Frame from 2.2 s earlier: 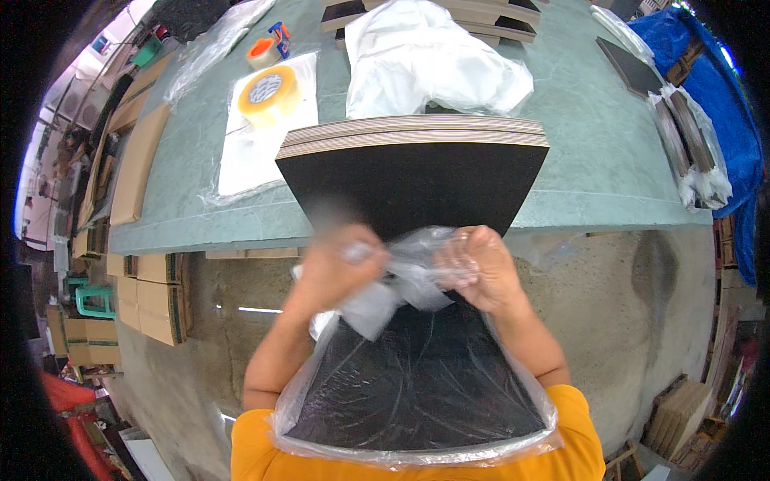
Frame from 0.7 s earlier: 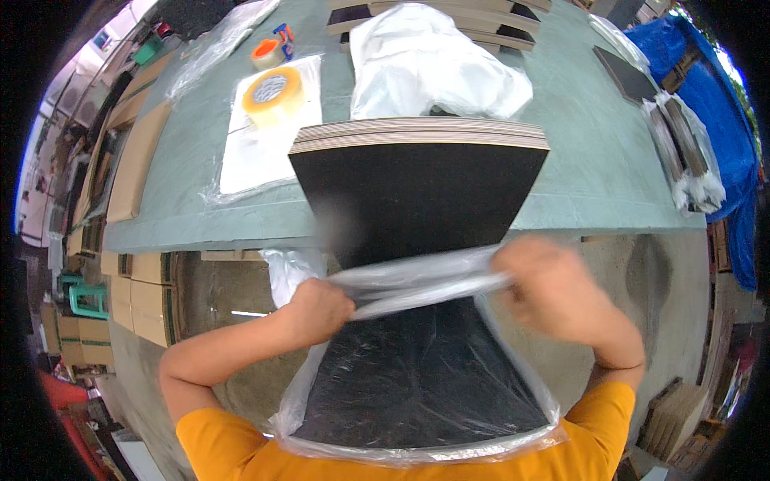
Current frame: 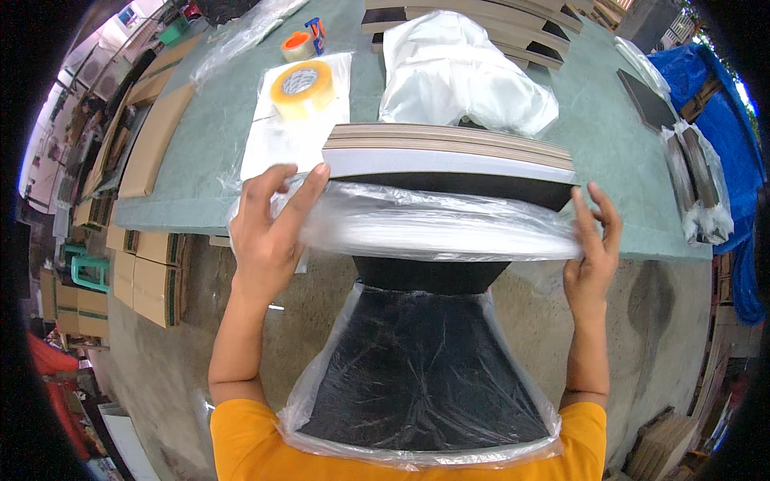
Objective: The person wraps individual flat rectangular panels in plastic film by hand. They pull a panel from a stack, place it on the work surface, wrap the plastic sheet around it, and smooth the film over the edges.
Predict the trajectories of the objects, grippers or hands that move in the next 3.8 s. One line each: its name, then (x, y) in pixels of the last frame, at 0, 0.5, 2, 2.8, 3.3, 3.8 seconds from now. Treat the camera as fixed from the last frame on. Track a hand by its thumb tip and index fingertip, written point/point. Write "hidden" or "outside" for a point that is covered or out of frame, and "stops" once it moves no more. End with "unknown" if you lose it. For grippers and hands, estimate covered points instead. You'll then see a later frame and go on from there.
black and white panel: (436, 228) (424, 315) (436, 376) stops
clear plastic bag: (436, 224) (424, 318) (431, 387) stops
clear plastic bag: hidden hidden (426, 252) (448, 253) (417, 285) (448, 278)
left hand: (290, 213)/(322, 169) (322, 303)/(337, 292) (387, 236)/(356, 156) (480, 293)/(480, 241) (234, 261)/(233, 247) (296, 265)/(299, 258)
right hand: (581, 240)/(569, 195) (521, 307)/(515, 297) (462, 344)/(451, 276) (478, 262)/(481, 277) (511, 282)/(502, 283) (567, 250)/(552, 246)

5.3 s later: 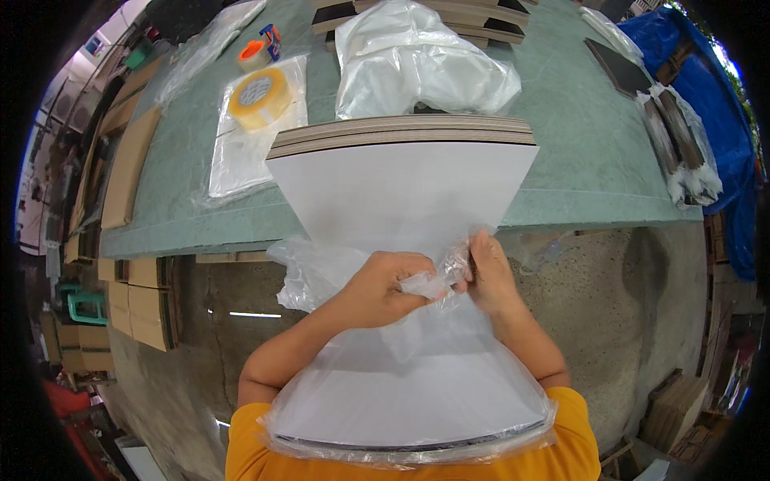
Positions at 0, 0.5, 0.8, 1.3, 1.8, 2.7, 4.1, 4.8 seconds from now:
black and white panel: (403, 198) (403, 198) (403, 198) (403, 198) (403, 198) (415, 299) (414, 371) (414, 371)
clear plastic bag: (427, 279) (357, 241) (473, 292) (447, 324) (443, 274) (415, 299) (411, 379) (411, 379)
clear plastic bag: hidden hidden hidden hidden hidden hidden (392, 286) (411, 291)
left hand: (443, 300)/(428, 290) (246, 206)/(229, 196) (430, 327)/(438, 299) (362, 315)/(382, 297) (350, 346)/(339, 332) (316, 290)/(327, 282) (403, 241)/(389, 227) (412, 261)/(397, 251)
right hand: (459, 251)/(464, 267) (481, 269)/(486, 278) (481, 299)/(500, 235) (497, 357)/(465, 354) (547, 217)/(545, 187) (502, 277)/(491, 274) (433, 297)/(416, 272) (436, 266)/(436, 262)

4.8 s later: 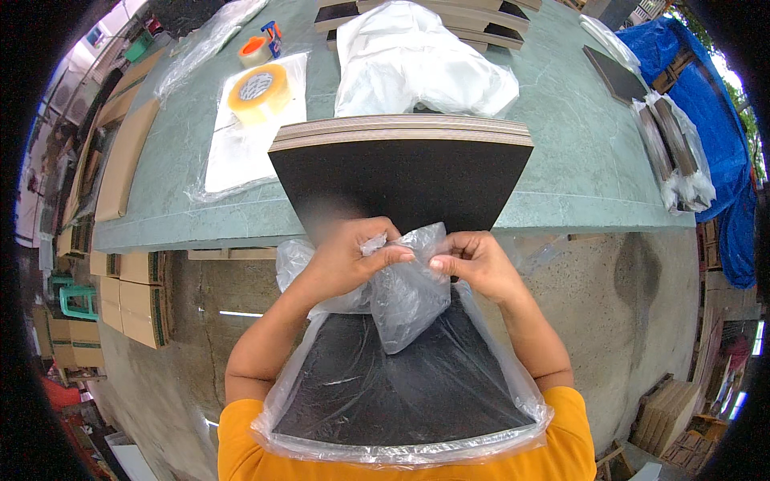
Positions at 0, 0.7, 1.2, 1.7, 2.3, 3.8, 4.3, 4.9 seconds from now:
clear plastic bag: (407, 289) (379, 232) (442, 258) (391, 325) (367, 265) (401, 384) stops
clear plastic bag: hidden hidden hidden hidden hidden hidden (312, 300) (400, 260)
left hand: (409, 259)/(394, 249) (275, 189)/(265, 193) (436, 270)/(437, 255) (360, 281)/(360, 265) (302, 295)/(302, 286) (298, 363)/(315, 351) (422, 267)/(413, 261) (363, 236)/(349, 187)
right hand: (433, 264)/(432, 261) (494, 246)/(495, 250) (452, 259)/(446, 239) (428, 375)/(412, 355) (455, 299)/(457, 291) (554, 316)/(521, 319) (396, 325)/(389, 306) (470, 303)/(448, 262)

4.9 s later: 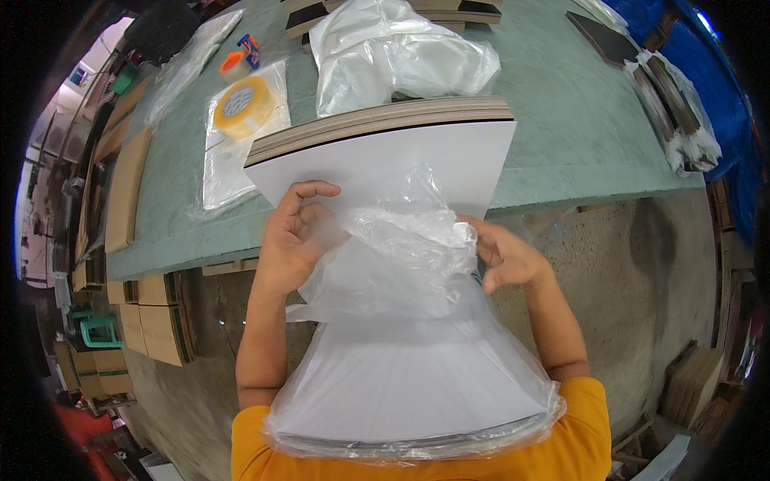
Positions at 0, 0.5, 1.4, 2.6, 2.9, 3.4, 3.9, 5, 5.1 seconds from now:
black and white panel: (391, 178) (391, 178) (391, 178) (391, 178) (391, 178) (391, 178) (364, 254) (386, 370) (386, 370)
clear plastic bag: (391, 255) (427, 253) (346, 268) (349, 297) (362, 314) (339, 220) (341, 252) (386, 379) (386, 379)
clear plastic bag: hidden hidden hidden hidden hidden (279, 296) (267, 309) (298, 310) (362, 311)
left hand: (350, 235)/(330, 188) (430, 269)/(429, 240) (303, 254)/(303, 247) (372, 267)/(371, 265) (323, 370)/(353, 353) (238, 224)/(228, 199) (245, 274)/(240, 239) (402, 278)/(395, 278) (427, 248)/(427, 227)
right hand: (469, 291)/(444, 251) (433, 237)/(433, 244) (479, 226)/(477, 251) (416, 353)/(402, 351) (463, 311)/(471, 299) (527, 186)/(522, 152) (557, 232)/(546, 198) (412, 306)/(411, 289) (386, 302)/(378, 281)

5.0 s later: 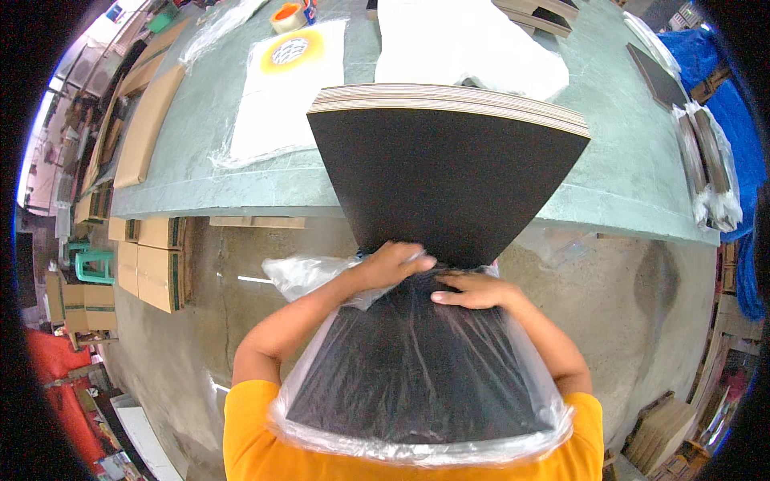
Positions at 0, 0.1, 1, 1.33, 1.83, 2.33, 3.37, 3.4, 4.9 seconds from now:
black and white panel: (439, 183) (439, 183) (439, 183) (439, 183) (439, 183) (439, 183) (439, 183) (439, 183) (434, 308)
clear plastic bag: (315, 279) (393, 294) (454, 232) (416, 223) (489, 263) (469, 272) (412, 193) (412, 185) (434, 314)
left hand: (432, 267)/(422, 265) (478, 244)/(476, 222) (487, 269)/(470, 263) (269, 170)/(263, 173) (454, 246)/(463, 246) (406, 343)/(413, 314) (264, 162)/(257, 129) (251, 150)/(245, 108) (366, 263)/(369, 256)
right hand: (436, 298)/(434, 280) (420, 290)/(411, 266) (514, 220)/(498, 232) (519, 249)/(515, 254) (503, 278)/(486, 271) (517, 275)/(518, 268) (580, 212)/(581, 171) (570, 215)/(570, 165) (496, 259)/(502, 258)

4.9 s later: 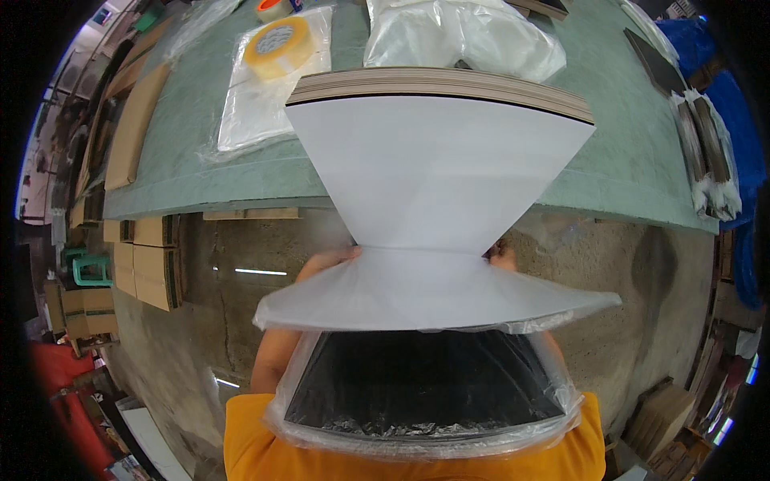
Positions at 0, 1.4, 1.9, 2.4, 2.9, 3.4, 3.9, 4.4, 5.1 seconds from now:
black and white panel: (431, 295) (425, 344) stops
clear plastic bag: (431, 301) (425, 354) stops
clear plastic bag: hidden outside outside (383, 256) (419, 218) (419, 195) (446, 233) (418, 253) (401, 218)
left hand: (359, 253)/(361, 246) outside outside (384, 293)/(400, 276) (333, 182)/(351, 169) (457, 261)/(449, 215) (371, 242)/(379, 227) (406, 250)/(395, 244) (269, 169)/(258, 163)
right hand: (491, 242)/(497, 242) (431, 289)/(420, 276) (431, 285)/(421, 272) (444, 275)/(448, 250) (533, 212)/(481, 202) (454, 237)/(450, 241) (541, 205)/(530, 209) (467, 224)/(472, 236) (546, 238)/(540, 245)

